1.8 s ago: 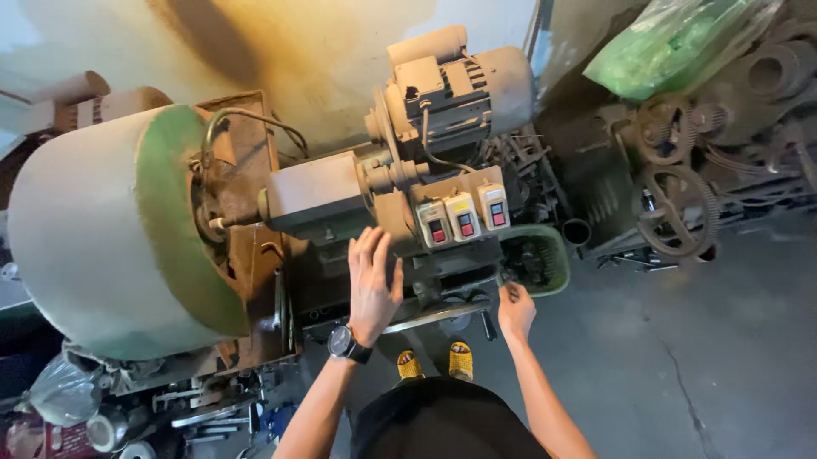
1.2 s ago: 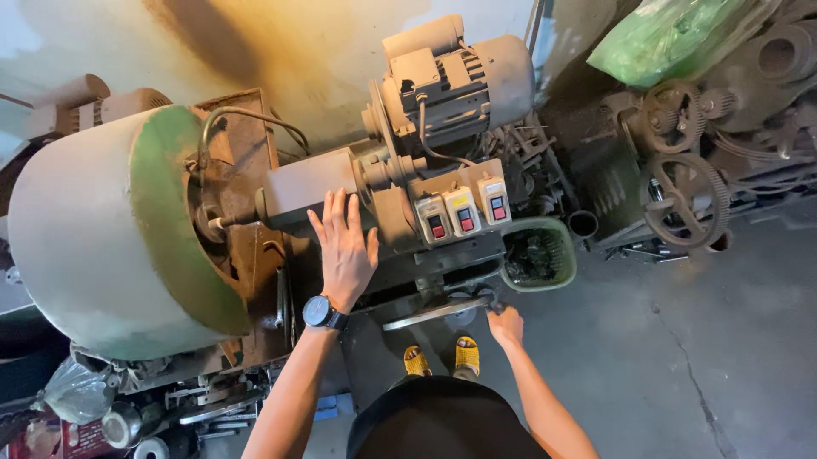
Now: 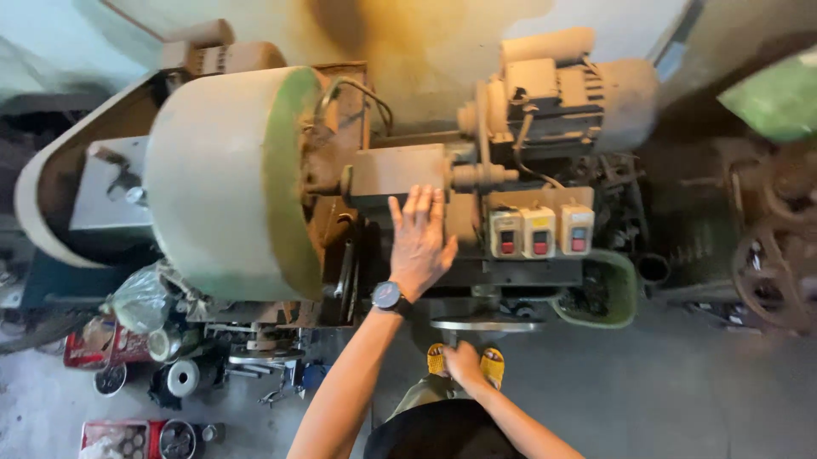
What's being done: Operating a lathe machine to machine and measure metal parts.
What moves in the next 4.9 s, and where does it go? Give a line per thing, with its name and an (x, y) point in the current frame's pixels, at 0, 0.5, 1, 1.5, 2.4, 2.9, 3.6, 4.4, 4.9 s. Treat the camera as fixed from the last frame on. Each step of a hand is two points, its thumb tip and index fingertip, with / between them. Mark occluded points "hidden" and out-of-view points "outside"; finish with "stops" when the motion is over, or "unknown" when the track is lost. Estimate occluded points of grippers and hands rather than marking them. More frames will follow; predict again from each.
right hand: (445, 346)/(453, 353) (469, 350)/(471, 355) (528, 339)/(537, 351) (428, 345)/(433, 356) (521, 348)/(530, 355) (427, 348)/(430, 357) (525, 345)/(533, 357) (444, 351)/(446, 359) (522, 344)/(528, 359)

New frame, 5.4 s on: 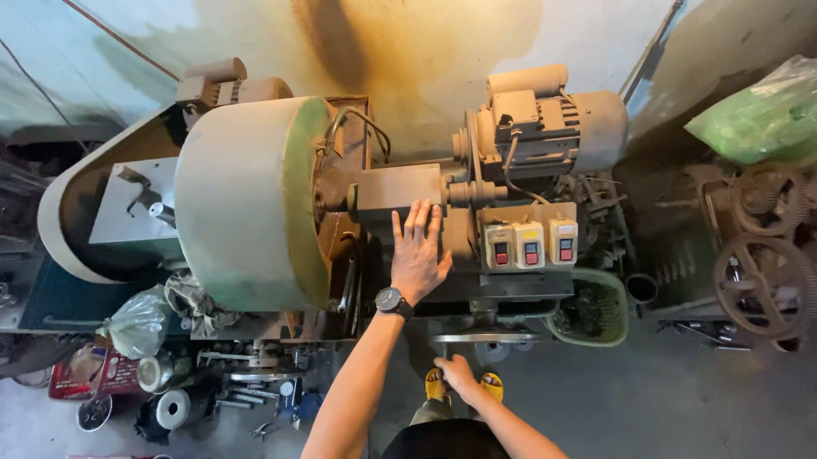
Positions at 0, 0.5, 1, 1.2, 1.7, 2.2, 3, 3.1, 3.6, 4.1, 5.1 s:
metal handwheel with black crank handle: (488, 338) (480, 338) (478, 335) (486, 337) (484, 339) (482, 350) (499, 334) (499, 334) (499, 334) (482, 366) (482, 367)
left hand: (448, 253)/(435, 206) (448, 255)/(434, 207) (449, 256)/(432, 207) (451, 256)/(433, 207) (454, 254)/(433, 207) (469, 268)/(451, 215) (497, 287)/(501, 250) (500, 292)/(500, 251) (504, 296)/(500, 252) (425, 252)/(408, 213) (482, 258)/(451, 208)
right hand: (437, 357)/(441, 368) (514, 359)/(517, 368) (503, 358)/(509, 366) (453, 360)/(456, 365) (492, 364)/(491, 369) (514, 377)/(524, 380) (529, 292)/(538, 255) (531, 295)/(537, 256) (527, 288)/(536, 250) (501, 389)/(519, 381) (519, 369)/(516, 368)

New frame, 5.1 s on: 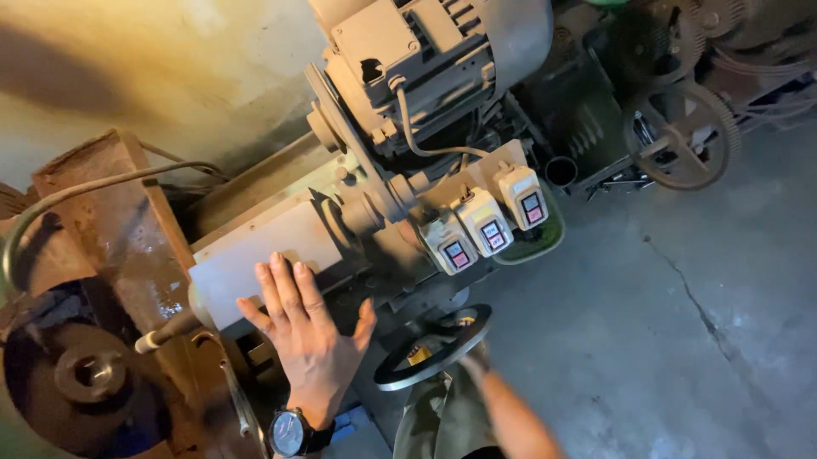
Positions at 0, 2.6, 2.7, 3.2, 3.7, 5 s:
metal handwheel with black crank handle: (431, 347) hidden hidden (392, 390) stops
cylindrical steel plug gauge: outside outside outside outside outside (150, 374)
round steel lathe chuck: (77, 376) (77, 376) (77, 376) (77, 376) (77, 376) (60, 409)
right hand: (466, 334)/(464, 332) (285, 426)/(277, 416) (280, 425)/(279, 422) outside outside (156, 386)/(155, 362)

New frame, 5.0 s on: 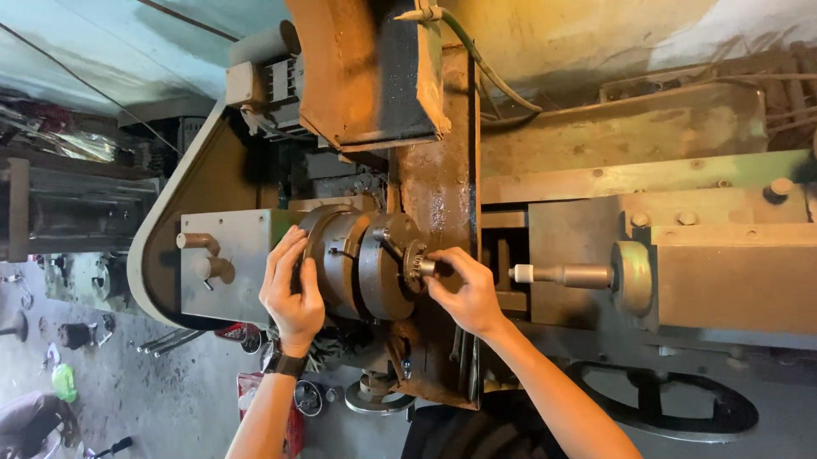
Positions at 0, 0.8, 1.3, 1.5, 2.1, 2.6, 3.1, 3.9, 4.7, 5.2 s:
cylindrical steel plug gauge: (430, 266) (426, 264) (422, 264) (409, 246) stops
round steel lathe chuck: (357, 263) (360, 263) (358, 264) (355, 263) (360, 257) (358, 257) (357, 263) (321, 270) (319, 258) (283, 276)
long slim metal hand tool: (470, 363) (470, 363) (470, 363) (470, 363) (470, 363) (470, 363) (470, 363) (470, 363) (449, 328) (422, 345)
left hand: (305, 259)/(304, 241) (307, 259)/(305, 239) (307, 258)/(303, 238) (308, 263)/(304, 239) (307, 259)/(307, 233) (305, 259)/(305, 233) (303, 259)/(299, 237) (288, 254)/(259, 231) (300, 265)/(257, 241) (275, 299)/(218, 281)
right hand: (431, 278)/(434, 256) (427, 277)/(433, 253) (426, 274)/(429, 252) (441, 235)/(431, 219) (418, 193)/(389, 211) (418, 193)/(387, 212) (416, 195)/(389, 213) (457, 375)/(467, 345) (460, 349)/(476, 342) (445, 358)/(438, 353)

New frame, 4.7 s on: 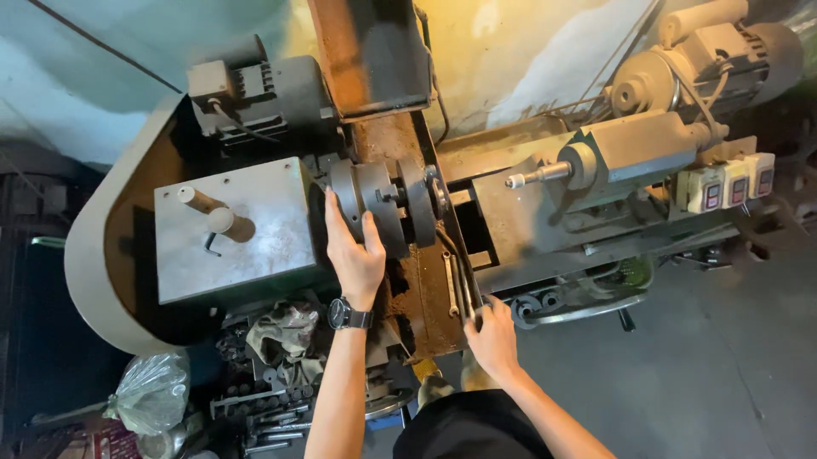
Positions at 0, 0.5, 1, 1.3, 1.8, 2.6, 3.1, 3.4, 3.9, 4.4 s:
cylindrical steel plug gauge: (442, 199) (442, 199) hidden hidden hidden hidden (454, 195) (442, 184) (244, 284) (256, 268)
round steel lathe chuck: (383, 207) (378, 200) (361, 209) stops
long slim metal hand tool: (466, 291) (459, 292) (419, 282) (427, 281) (426, 288) (417, 286) (478, 315) (455, 300) (431, 311) (431, 311)
dirty beige rag: (285, 342) (285, 342) (285, 342) (285, 342) (285, 342) (285, 342) (285, 342) (285, 342) (265, 361) (247, 378)
left hand: (364, 215)/(328, 192) (364, 228)/(324, 202) (431, 203)/(426, 191) (431, 207)/(423, 192) (438, 205)/(427, 190) (449, 202)/(442, 191) (466, 191)/(455, 185) (440, 180)/(437, 170) (243, 289)/(218, 280) (229, 399)/(213, 391)
right hand: (469, 320)/(480, 312) (468, 318)/(458, 319) (429, 306)/(411, 295) (436, 305)/(422, 296) (430, 301)/(418, 295) (414, 304)/(399, 294) (498, 354)/(489, 357) (467, 326)/(460, 298) (426, 359)/(421, 340) (276, 392)/(285, 387)

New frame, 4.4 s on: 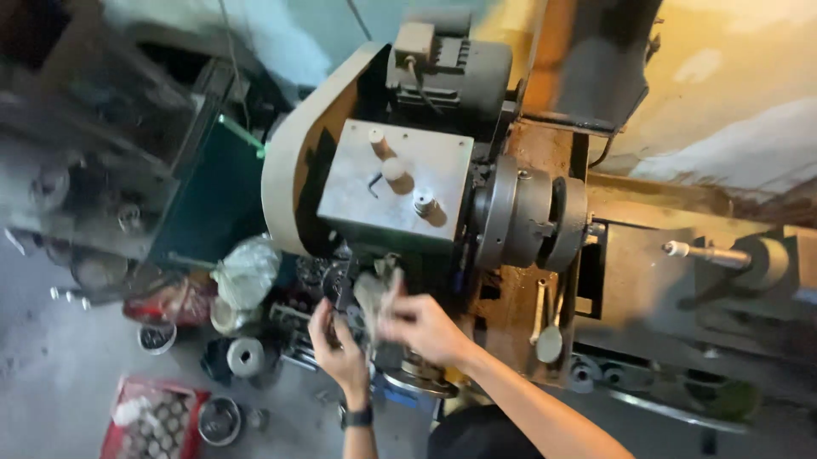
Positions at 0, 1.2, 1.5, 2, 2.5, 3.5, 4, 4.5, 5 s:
dirty beige rag: (378, 300) (403, 284) (389, 284) (351, 299) stops
left hand: (338, 312)/(328, 298) (368, 326)/(335, 311) (390, 314)/(376, 298) (410, 356)/(388, 342) (702, 439)/(693, 404) outside/(755, 437) outside unknown
right hand: (384, 326)/(388, 325) (414, 313)/(417, 299) (417, 323)/(419, 292) unknown

